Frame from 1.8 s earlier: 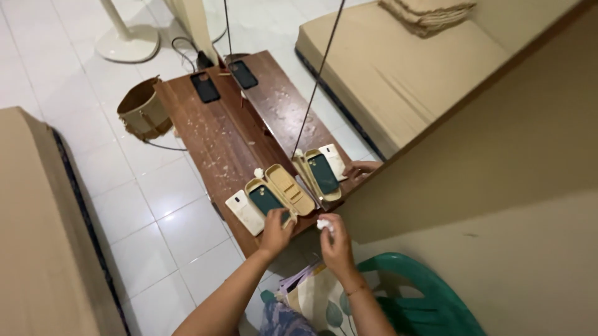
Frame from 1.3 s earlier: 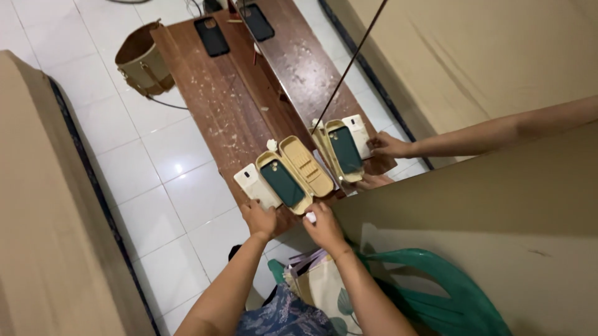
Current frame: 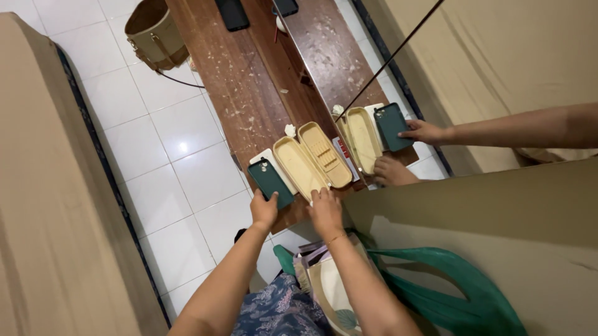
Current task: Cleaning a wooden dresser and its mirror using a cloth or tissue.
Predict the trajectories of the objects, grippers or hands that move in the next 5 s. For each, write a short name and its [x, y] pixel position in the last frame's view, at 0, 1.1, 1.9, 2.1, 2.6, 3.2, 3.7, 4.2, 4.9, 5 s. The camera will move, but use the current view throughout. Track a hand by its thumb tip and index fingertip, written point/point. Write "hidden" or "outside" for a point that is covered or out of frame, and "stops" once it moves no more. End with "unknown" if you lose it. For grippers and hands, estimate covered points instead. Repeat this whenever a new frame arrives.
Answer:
dark green phone case: [270, 183] [277, 167] stops
yellow hinged pencil case: [312, 162] [325, 159] [331, 151] [335, 154] hidden hidden hidden hidden hidden hidden
white wiping tissue: hidden [340, 199] [331, 200] [335, 192] [341, 176] [316, 177] [320, 154] [316, 144] [305, 94] [300, 87]
left hand: [275, 192]/[268, 192] [322, 180]/[313, 181] [322, 173]/[315, 169] [313, 181]/[306, 176] [289, 189]/[285, 185] [285, 203]/[269, 185] [290, 210]/[262, 177] [296, 212]/[257, 175] stops
right hand: [307, 208]/[312, 195] [350, 184]/[338, 180] [334, 180]/[328, 181] [337, 173]/[336, 174] [350, 169]/[348, 164] [304, 204]/[315, 180] [308, 179]/[319, 157] [304, 166]/[315, 145] [286, 112]/[311, 92] [286, 106]/[304, 85]

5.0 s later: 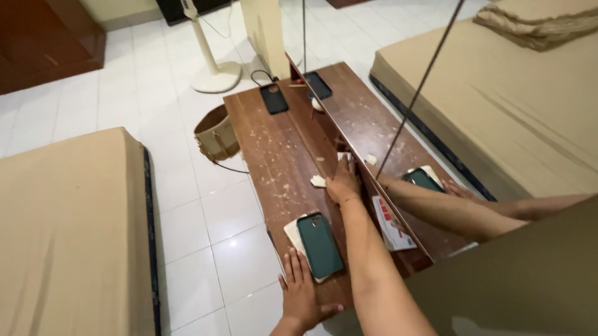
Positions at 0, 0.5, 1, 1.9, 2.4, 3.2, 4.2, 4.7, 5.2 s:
dark green phone case: [320, 245] [320, 245] [320, 245] [320, 245] [350, 220] [353, 226] stops
white phone: [298, 244] [298, 244] [298, 244] [298, 244] [331, 217] [337, 228] stops
white wiping tissue: [344, 157] [358, 177] [354, 220] [355, 233] [376, 253] [307, 213] [317, 253] [319, 283] [342, 275]
left hand: [343, 310]/[296, 253] [338, 312]/[292, 254] [335, 317]/[291, 258] [334, 308]/[290, 257] [363, 257]/[331, 227] [315, 293]/[288, 259] [308, 299]/[286, 263] outside/[287, 313] outside/[278, 321]
right hand: [329, 177]/[349, 155] [340, 198]/[361, 179] [352, 245]/[353, 221] [349, 260]/[354, 235] [361, 276]/[373, 254] [300, 244]/[301, 216] [308, 287]/[315, 258] [316, 318]/[319, 284] [339, 306]/[341, 274]

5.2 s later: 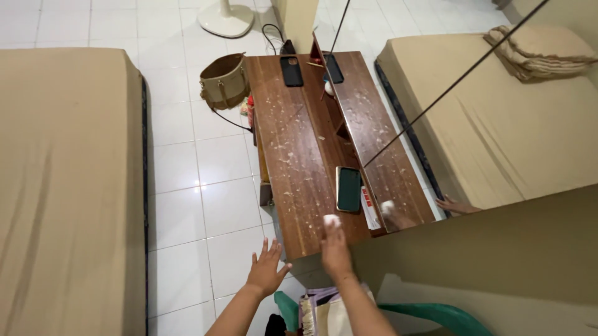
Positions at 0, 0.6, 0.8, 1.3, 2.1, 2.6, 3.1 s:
white wiping tissue: [332, 221] [310, 165] [305, 139] [295, 158] [332, 226] [268, 230] [239, 210]
left hand: [290, 267]/[279, 244] [281, 250]/[270, 231] [270, 245]/[258, 227] [263, 254]/[248, 237] [267, 265]/[259, 236] [254, 261]/[245, 232] [195, 243]/[181, 207]
right hand: [325, 241]/[331, 220] [302, 183]/[307, 165] [298, 154]/[305, 139] [292, 177]/[294, 159] [332, 237]/[331, 225] [273, 236]/[273, 231] [258, 213]/[246, 206]

